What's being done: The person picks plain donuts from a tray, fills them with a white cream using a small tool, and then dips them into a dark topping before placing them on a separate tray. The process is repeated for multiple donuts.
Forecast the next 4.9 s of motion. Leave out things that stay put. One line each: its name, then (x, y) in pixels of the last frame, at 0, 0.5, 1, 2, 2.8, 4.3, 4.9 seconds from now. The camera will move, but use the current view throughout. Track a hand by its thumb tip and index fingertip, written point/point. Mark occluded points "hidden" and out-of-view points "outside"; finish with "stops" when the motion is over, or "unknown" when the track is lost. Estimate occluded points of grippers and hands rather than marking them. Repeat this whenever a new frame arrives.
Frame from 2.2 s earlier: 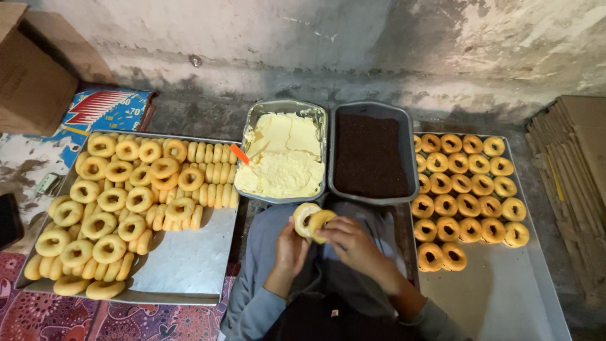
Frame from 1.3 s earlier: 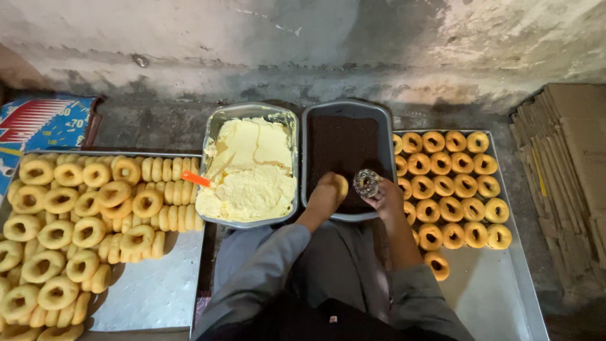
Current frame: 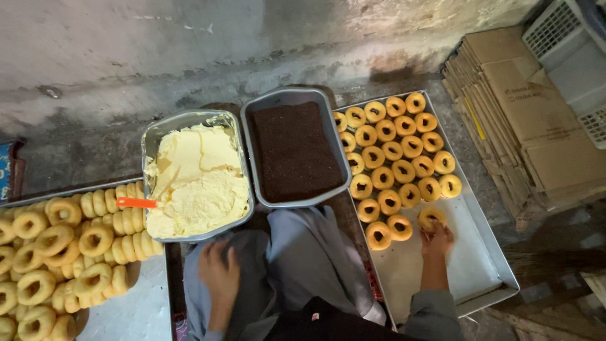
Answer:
ring donut: (432, 219) (423, 220) (413, 221) stops
ring donut: hidden hidden hidden hidden (92, 267) (197, 242) (199, 238)
ring donut: (93, 280) (93, 280) (93, 280) (93, 280) (86, 270) (183, 227) (200, 199)
left hand: (233, 250)/(223, 242) (239, 294)/(217, 284) (228, 290)/(208, 281) (218, 290)/(206, 283) (124, 258)/(97, 264) (175, 246)/(187, 232) (178, 246)/(190, 229)
right hand: (434, 215)/(438, 214) (413, 201)/(436, 197) (291, 127)/(298, 117) (290, 173)/(292, 165) (300, 211)/(307, 195) (201, 236)/(188, 229) (210, 209)/(198, 204)

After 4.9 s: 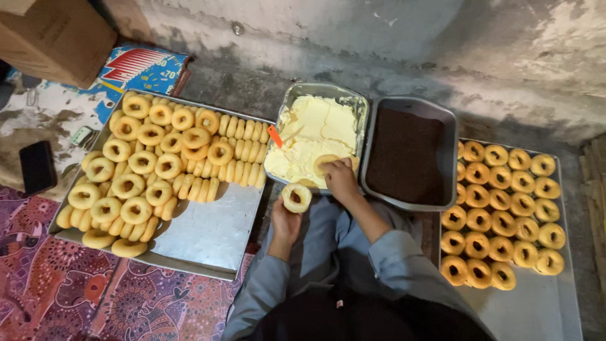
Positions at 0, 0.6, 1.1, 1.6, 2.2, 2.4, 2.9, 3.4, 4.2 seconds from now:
ring donut: (296, 197) (322, 202) (380, 184) (392, 177) hidden hidden hidden hidden hidden
ring donut: (327, 165) (337, 189) (409, 185) (420, 182) (455, 207) (545, 280) (526, 290) (532, 290) (532, 290)
left hand: (279, 196)/(293, 186) (310, 199)/(322, 192) (375, 182)/(378, 182) (381, 174)/(388, 173) (408, 189)/(397, 175) (365, 195)/(356, 174) (214, 237)/(201, 232) (222, 188)/(198, 188) (285, 202)/(293, 201)
right hand: (322, 177)/(316, 169) (336, 206)/(330, 196) (412, 186)/(410, 179) (426, 187)/(426, 178) (473, 217)/(466, 210) (554, 281)/(549, 274) (531, 287)/(530, 290) (458, 226)/(464, 219) (307, 224)/(306, 204)

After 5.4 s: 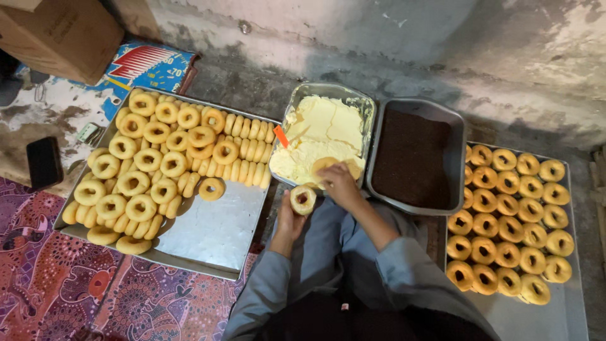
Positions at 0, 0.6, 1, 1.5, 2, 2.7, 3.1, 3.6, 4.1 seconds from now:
ring donut: (302, 199) (324, 199) (388, 182) (402, 183) hidden hidden hidden hidden hidden
ring donut: (326, 169) (335, 190) (423, 186) (434, 178) (475, 211) (578, 322) (572, 303) stops
left hand: (286, 192)/(302, 188) (313, 193)/(327, 188) (388, 186)/(383, 183) (392, 178)/(403, 177) (422, 189)/(410, 168) (257, 221)/(243, 211) (210, 241)/(193, 238) (147, 222)/(104, 229) (148, 213)/(105, 223)
right hand: (321, 185)/(316, 176) (341, 202)/(336, 192) (426, 188)/(425, 181) (431, 189)/(434, 177) (483, 217)/(476, 211) (580, 316)/(571, 317) (575, 303)/(593, 310) (475, 258)/(487, 250) (436, 238)/(440, 232)

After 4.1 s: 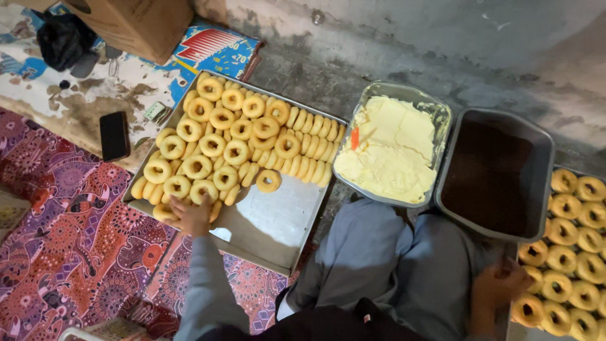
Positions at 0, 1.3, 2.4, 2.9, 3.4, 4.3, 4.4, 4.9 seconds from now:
ring donut: hidden hidden (276, 187) (370, 237) (367, 225) (354, 197) (353, 197) (357, 200)
ring donut: hidden hidden hidden (384, 224) (385, 227) (398, 175) (380, 185) (378, 196)
left hand: (209, 195)/(171, 198) (183, 194)/(151, 170) (287, 205)/(274, 187) (362, 240)/(363, 219) (354, 214)/(367, 213) (336, 191)/(351, 186) (337, 192)/(352, 186) (341, 194)/(358, 189)
right hand: (503, 266)/(509, 260) (488, 257)/(487, 248) (495, 257)/(499, 253) (385, 230)/(390, 211) (382, 246)/(382, 223) (384, 187)/(382, 176) (374, 198)/(372, 187) (378, 204)/(374, 194)

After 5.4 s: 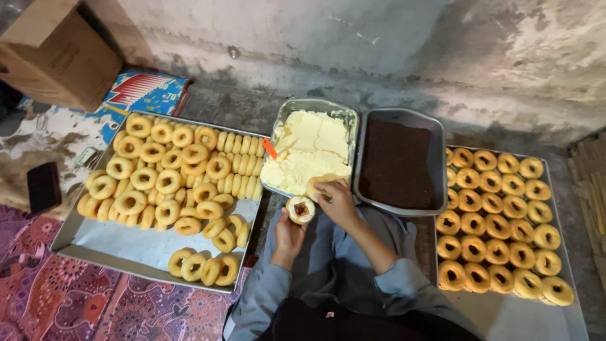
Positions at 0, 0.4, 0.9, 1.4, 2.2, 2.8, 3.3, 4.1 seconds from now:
ring donut: (300, 209) (335, 210) (380, 192) hidden hidden hidden hidden hidden
ring donut: (322, 187) (356, 193) (429, 182) (405, 177) (471, 311) (444, 294) stops
ring donut: hidden hidden hidden hidden hidden hidden (277, 255) (282, 225)
ring donut: hidden hidden hidden hidden hidden hidden (281, 231) (291, 219)
left hand: (285, 207)/(299, 199) (322, 206)/(334, 201) (381, 197)/(379, 189) (366, 186)/(377, 185) (243, 233)/(247, 228) (232, 232)/(199, 224) (269, 248)/(276, 229) (270, 215)/(287, 212)
right hand: (313, 202)/(311, 191) (351, 209)/(349, 198) (425, 196)/(422, 191) (389, 193)/(393, 184) (470, 317)/(467, 313) (454, 284)/(478, 289) (319, 239)/(323, 216) (299, 231)/(293, 220)

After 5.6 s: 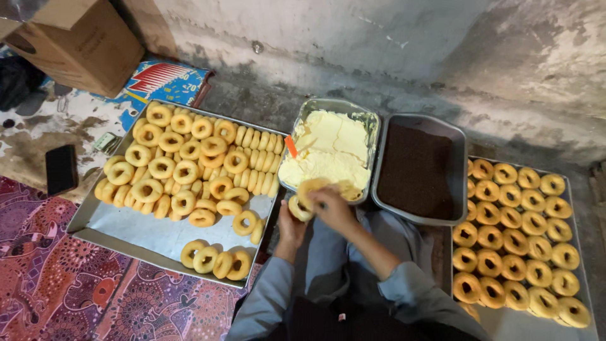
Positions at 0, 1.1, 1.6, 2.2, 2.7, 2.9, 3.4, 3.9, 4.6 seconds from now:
ring donut: (300, 207) (311, 215) (370, 209) (393, 197) hidden hidden hidden hidden hidden
ring donut: (313, 191) (344, 202) (421, 201) (432, 200) (425, 198) (474, 239) outside (489, 328) (489, 328)
left hand: (285, 204)/(299, 198) (294, 211)/(309, 206) (357, 205)/(367, 203) (380, 190)/(391, 189) (402, 197)/(407, 197) (394, 198)/(382, 181) (284, 227)/(277, 219) (230, 230)/(224, 224) (260, 228)/(237, 230)
right hand: (314, 205)/(313, 196) (334, 216)/(333, 207) (413, 205)/(413, 199) (431, 209)/(433, 199) (433, 204)/(433, 199) (478, 246)/(470, 239) outside/(504, 340) (503, 322)/(527, 334) (328, 246)/(328, 225)

